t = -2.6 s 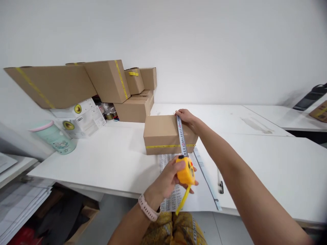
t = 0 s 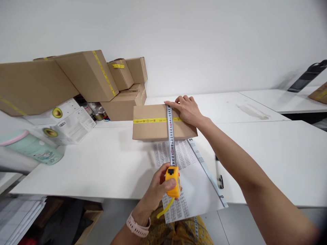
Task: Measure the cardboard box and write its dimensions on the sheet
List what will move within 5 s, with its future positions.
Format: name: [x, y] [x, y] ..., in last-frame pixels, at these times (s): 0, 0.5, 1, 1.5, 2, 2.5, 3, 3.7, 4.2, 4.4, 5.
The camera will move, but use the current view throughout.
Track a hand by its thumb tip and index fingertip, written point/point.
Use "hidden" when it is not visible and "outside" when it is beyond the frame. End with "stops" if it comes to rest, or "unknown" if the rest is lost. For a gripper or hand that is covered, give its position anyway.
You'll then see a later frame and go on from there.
cardboard box with yellow tape: [163, 122] [163, 122] [162, 139] [165, 130] stops
yellow tape measure: [173, 182] [174, 181] [172, 196] [174, 200] [188, 237] [152, 149] [152, 123] [150, 125] stops
black and clear pen: [219, 173] [219, 173] [219, 173] [219, 173] [219, 173] [218, 170] [230, 169] [216, 157] [212, 158] [212, 160] [212, 161]
left hand: [177, 179]/[176, 170] [178, 181]/[176, 169] [180, 207]/[173, 182] [182, 215]/[175, 186] outside/[176, 196] [163, 167]/[149, 142] [164, 140]/[166, 129] [183, 198]/[191, 174] [184, 195]/[190, 175] stops
right hand: [176, 106]/[165, 102] [173, 108]/[165, 102] [174, 136]/[174, 124] [193, 134]/[187, 125] [219, 193]/[211, 185] [215, 160]/[219, 158] [227, 165]/[222, 156] [190, 158]/[194, 162] [192, 159]/[198, 165] [191, 161]/[197, 165] [191, 162]/[196, 166]

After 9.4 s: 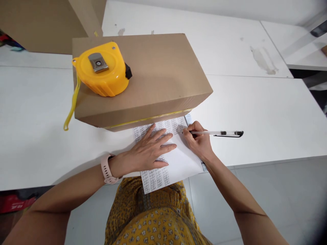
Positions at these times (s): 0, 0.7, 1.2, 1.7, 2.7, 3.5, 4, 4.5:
yellow tape measure: [103, 69] [103, 69] [111, 71] [148, 135] outside [15, 67] [167, 232] [170, 200]
black and clear pen: [214, 133] [204, 132] [196, 134] stops
left hand: [166, 163]/[174, 147] [166, 153]/[174, 150] [127, 89]/[109, 52] unknown
right hand: [183, 130]/[191, 135] [211, 123]/[205, 111] [212, 119]/[211, 110] unknown

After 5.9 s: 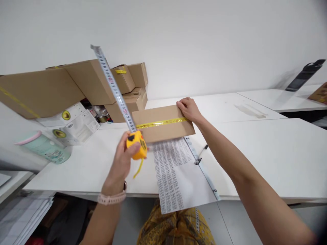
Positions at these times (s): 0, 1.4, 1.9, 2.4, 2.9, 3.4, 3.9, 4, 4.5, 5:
cardboard box with yellow tape: [163, 123] [163, 123] [160, 138] [160, 130] stops
yellow tape measure: [137, 145] [183, 178] [178, 185] [189, 222] [184, 199] [170, 175] [165, 174] stops
black and clear pen: [202, 154] [202, 154] [202, 154] [202, 154] [202, 154] [205, 154] [224, 162] [214, 161] [210, 158] [211, 155]
left hand: [143, 143]/[141, 134] [191, 179]/[185, 172] [187, 196]/[181, 176] outside/[193, 217] [193, 215]/[180, 180] [171, 179]/[170, 164] [210, 204]/[199, 174] [210, 200]/[198, 173] [209, 194]/[197, 171] [210, 193]/[198, 170]
right hand: [177, 101]/[178, 108] [174, 103]/[167, 102] [173, 130]/[176, 123] [220, 119]/[210, 117] [188, 183]/[184, 179] [202, 152]/[202, 149] [222, 152]/[219, 160] [214, 150]/[204, 156] [190, 157]/[194, 159] [191, 156]/[197, 160]

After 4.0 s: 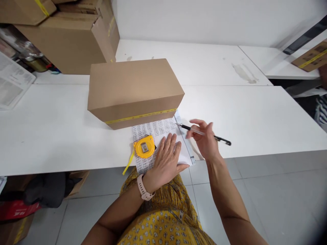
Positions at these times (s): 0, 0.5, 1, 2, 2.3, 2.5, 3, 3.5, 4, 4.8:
black and clear pen: [204, 134] [198, 129] [198, 125] [198, 124] [197, 123] [198, 124] [198, 124] [199, 123] stops
right hand: [208, 121]/[191, 126] [175, 127]/[179, 128] [175, 126]/[181, 130] [176, 126]/[181, 130] [176, 125]/[182, 130] [176, 125]/[182, 130] stops

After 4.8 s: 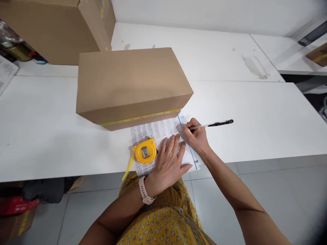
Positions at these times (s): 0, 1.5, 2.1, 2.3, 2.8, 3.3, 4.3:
yellow tape measure: [145, 151] [149, 149] [146, 172] [93, 151] [10, 72] [67, 76] [56, 75]
black and clear pen: [208, 125] [212, 153] stops
left hand: [191, 164]/[183, 142] [156, 153]/[152, 138] [153, 185]/[149, 154] [104, 153]/[96, 125] [9, 53]/[21, 52] [60, 47]/[86, 64] [51, 51]/[75, 67]
right hand: [182, 127]/[188, 130] [210, 123]/[205, 109] [171, 171]/[165, 164] [207, 122]/[206, 123] [177, 65]/[183, 70] [186, 67]/[192, 69] [185, 68]/[188, 72]

